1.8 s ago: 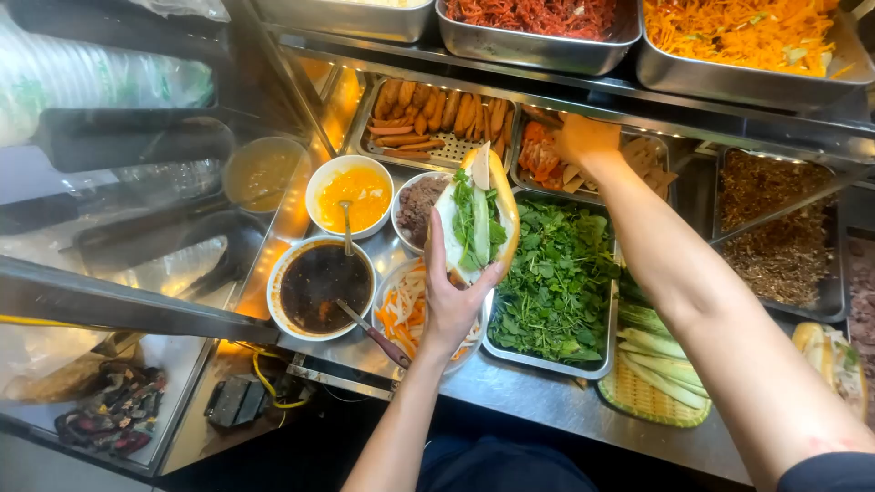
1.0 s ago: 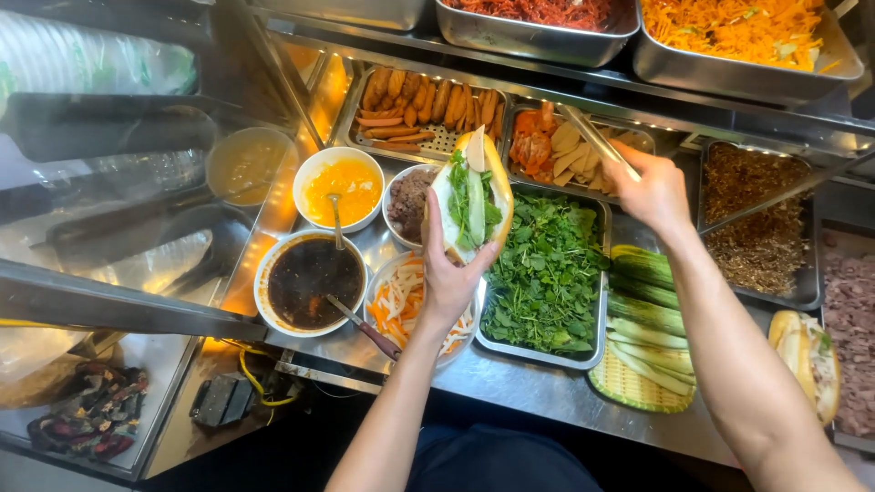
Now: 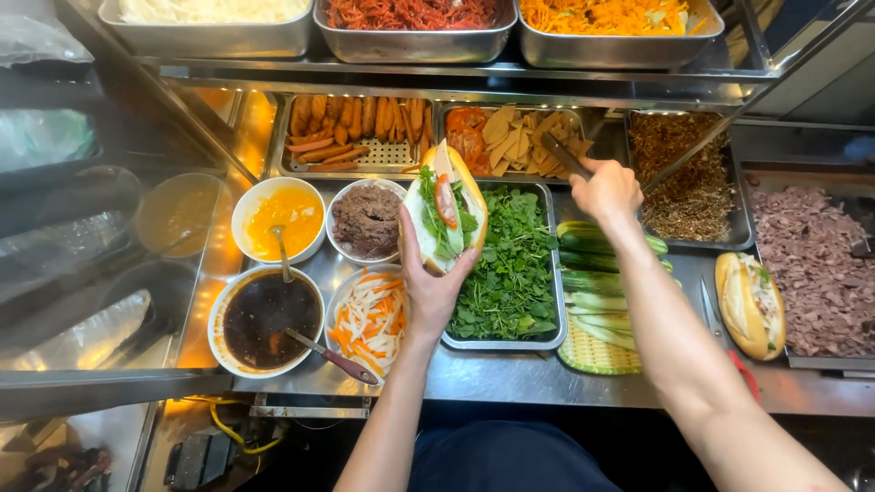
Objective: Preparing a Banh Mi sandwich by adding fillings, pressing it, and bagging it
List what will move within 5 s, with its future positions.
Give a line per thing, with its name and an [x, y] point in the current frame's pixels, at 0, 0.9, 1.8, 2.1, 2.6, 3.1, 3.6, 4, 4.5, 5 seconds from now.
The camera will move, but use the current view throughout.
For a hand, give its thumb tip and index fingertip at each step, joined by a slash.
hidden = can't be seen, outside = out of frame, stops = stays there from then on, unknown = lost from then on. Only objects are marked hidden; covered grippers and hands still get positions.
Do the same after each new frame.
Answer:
open filled baguette sandwich: [444, 208] [355, 215] [259, 231] [298, 223] [501, 253] [815, 327] outside outside [846, 316] outside
metal tongs: [565, 156] [470, 181] [351, 196] [379, 269] [565, 262] outside outside outside outside outside
tomato slice: [446, 202] [343, 193] hidden hidden hidden hidden hidden hidden hidden hidden
pork roll slice: hidden [365, 228] [273, 245] hidden hidden hidden hidden hidden hidden hidden
sausage strip: hidden hidden [260, 163] [289, 228] [497, 266] [804, 335] [863, 336] outside [833, 320] outside
portion of chopped meat: hidden hidden hidden hidden hidden hidden outside outside [863, 297] outside
left hand: [475, 252]/[398, 203] [403, 258]/[308, 230] [306, 281]/[215, 252] [346, 279]/[262, 242] [530, 317]/[467, 250] [805, 384]/[757, 301] [854, 376]/[819, 300] outside/[853, 289] [824, 359]/[795, 285] [874, 358]/[839, 278]
right hand: [568, 184]/[578, 169] [492, 209]/[489, 177] [379, 222]/[378, 197] [399, 300]/[404, 263] [590, 311]/[592, 269] outside outside outside outside outside

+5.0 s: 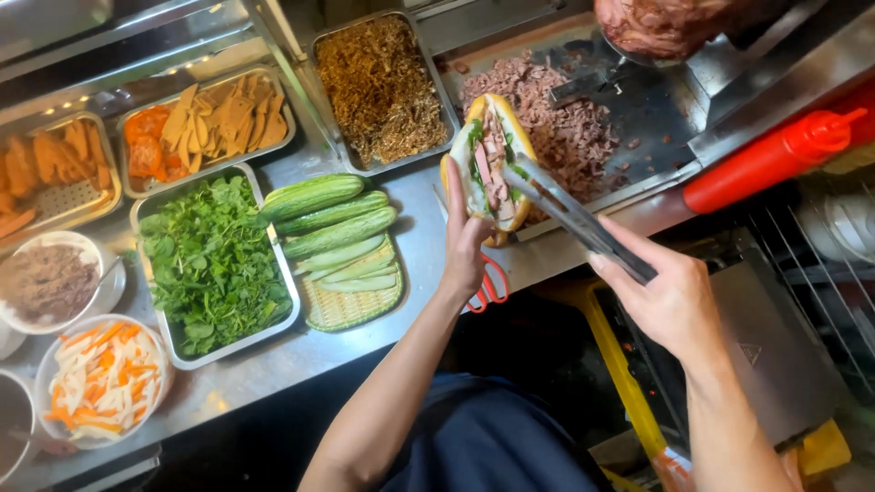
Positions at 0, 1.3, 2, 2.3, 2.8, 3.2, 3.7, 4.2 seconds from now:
open filled baguette sandwich: [494, 164] outside outside outside outside outside outside outside
metal tongs: [577, 219] outside outside outside outside outside outside outside
sausage strip: [484, 169] outside outside outside outside hidden hidden hidden
portion of chopped meat: [494, 139] outside outside hidden hidden hidden hidden hidden
left hand: [488, 225]/[450, 158] outside outside outside outside outside outside outside
right hand: [599, 264]/[605, 220] outside outside outside outside outside outside [16, 173]/[2, 112]

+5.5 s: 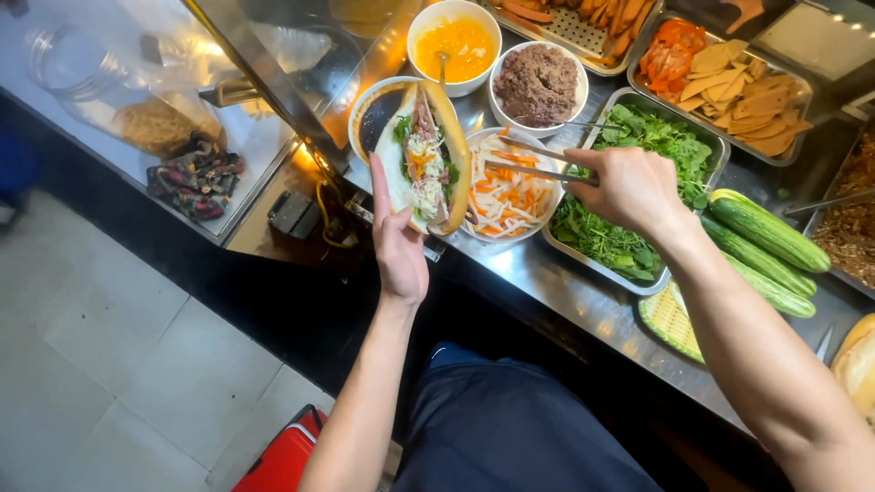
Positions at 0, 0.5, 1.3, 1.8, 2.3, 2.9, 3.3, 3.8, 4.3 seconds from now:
open filled baguette sandwich: [424, 157] [444, 167] [434, 163] [473, 141] [463, 134] [486, 145] [522, 158] [549, 178] [573, 216]
metal tongs: [540, 161] [578, 189] [585, 194] [619, 134] [590, 175] [584, 172] [594, 167] [624, 205] [638, 254]
clump of white shreds: [428, 184] [446, 193] [439, 188] [479, 172] [472, 173] [494, 185] [524, 197] [551, 216] [568, 247]
pinch of orange shreds: [418, 160] [440, 168] [431, 161] [474, 138] hidden hidden hidden hidden hidden
bunch of pickled carrot and radish: hidden hidden [502, 172] [507, 97] [471, 118] [495, 129] [528, 163] [551, 176] [557, 192]
left hand: [411, 210]/[371, 152] [427, 213]/[394, 160] [421, 206]/[389, 155] [464, 186]/[429, 132] [452, 182]/[417, 129] [474, 198]/[435, 144] [509, 209]/[472, 150] [534, 229]/[489, 168] [577, 265]/[503, 199]
right hand: [573, 185]/[566, 155] [604, 215]/[602, 185] [610, 220]/[606, 191] [659, 198]/[653, 154] [621, 220]/[621, 184] [604, 213]/[605, 179] [618, 213]/[623, 173] [662, 264]/[662, 214] [681, 316]/[675, 268]

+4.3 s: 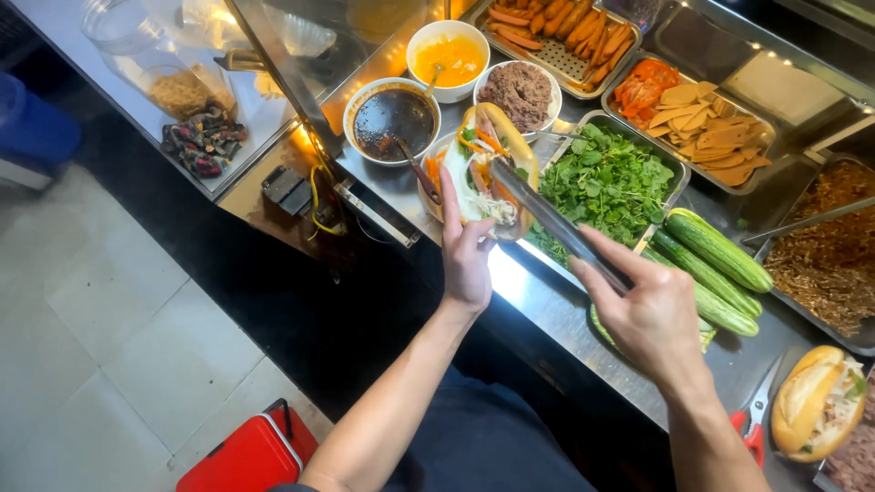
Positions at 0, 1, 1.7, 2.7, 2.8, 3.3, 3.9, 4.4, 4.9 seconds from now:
open filled baguette sandwich: [488, 171] [564, 206] [771, 393] [872, 484] hidden hidden hidden hidden hidden
metal tongs: [558, 225] hidden [625, 268] hidden hidden hidden hidden hidden hidden
clump of white shreds: [492, 208] [539, 254] hidden hidden hidden hidden hidden hidden hidden
bunch of pickled carrot and radish: [485, 157] [570, 208] [754, 384] hidden hidden hidden hidden hidden hidden
left hand: [496, 221]/[443, 162] [523, 239]/[529, 186] [726, 435]/[751, 390] outside outside outside outside outside outside
right hand: [579, 273]/[579, 232] [556, 283]/[614, 237] [709, 388]/[784, 409] outside outside outside outside outside outside

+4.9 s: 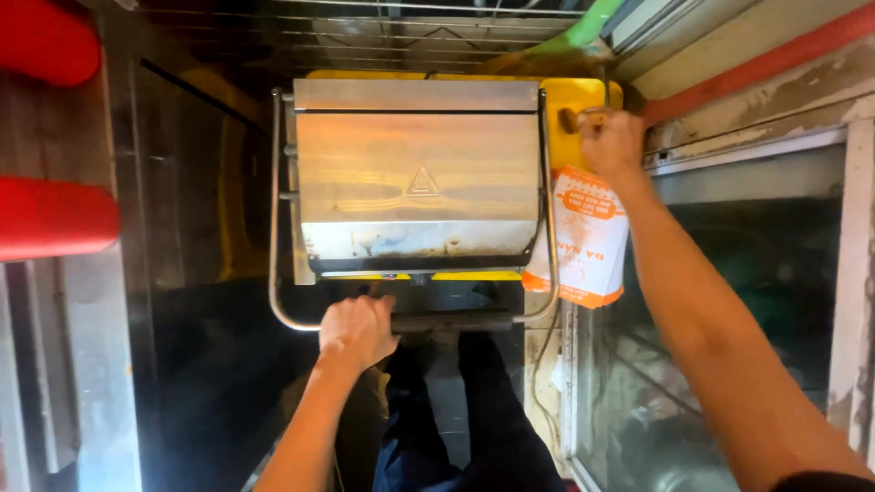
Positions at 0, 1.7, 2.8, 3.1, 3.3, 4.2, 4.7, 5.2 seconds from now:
sandwich press lid: [420, 178] hidden hidden [482, 79] [419, 133] [382, 191] stops
basting brush: [574, 122] [348, 212] [409, 167] [536, 177] [540, 172] [555, 151] stops
white and orange paper bag: [585, 236] [585, 236] [585, 236] [585, 236] [585, 236] [598, 261] [411, 444] outside
right hand: [582, 116]/[580, 117] [347, 249]/[339, 244] [414, 205]/[394, 183] [537, 203]/[541, 201] [582, 163]/[596, 172] [645, 296]/[655, 269] outside outside

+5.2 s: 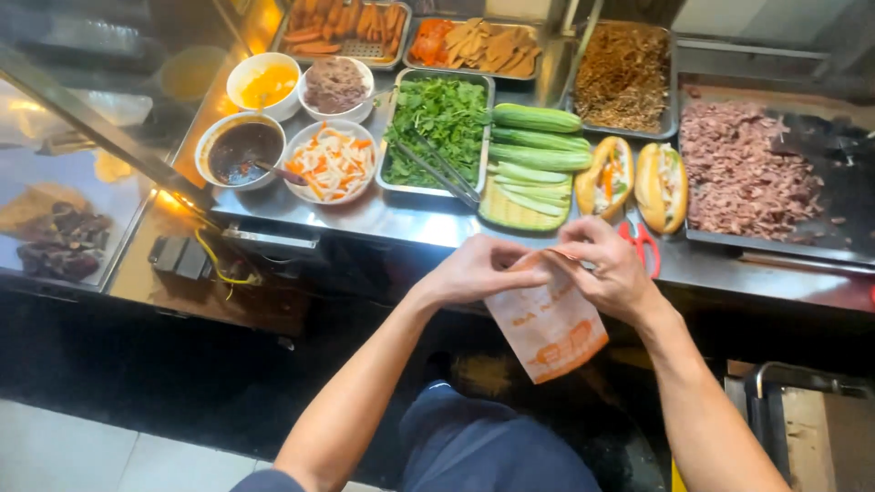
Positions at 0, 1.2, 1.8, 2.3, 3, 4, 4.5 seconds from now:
metal tongs: [437, 171] [455, 163] outside outside [824, 432] outside [839, 361]
sandwich press lid: [827, 437] [827, 437] [827, 437] outside outside [856, 489] [856, 489]
white and orange paper bag: [545, 317] [440, 241] [757, 444] [771, 435] outside outside [835, 212]
toasted ridged baguette sandwich: hidden hidden hidden hidden outside outside [807, 309]
left hand: [534, 270]/[535, 271] [439, 261]/[438, 265] [724, 422]/[722, 409] [743, 409]/[750, 405] outside [867, 436]/[863, 441] [807, 278]/[796, 280]
right hand: [553, 256]/[551, 254] [472, 191]/[489, 182] outside outside [789, 427]/[780, 432] outside [825, 395]/[822, 377]

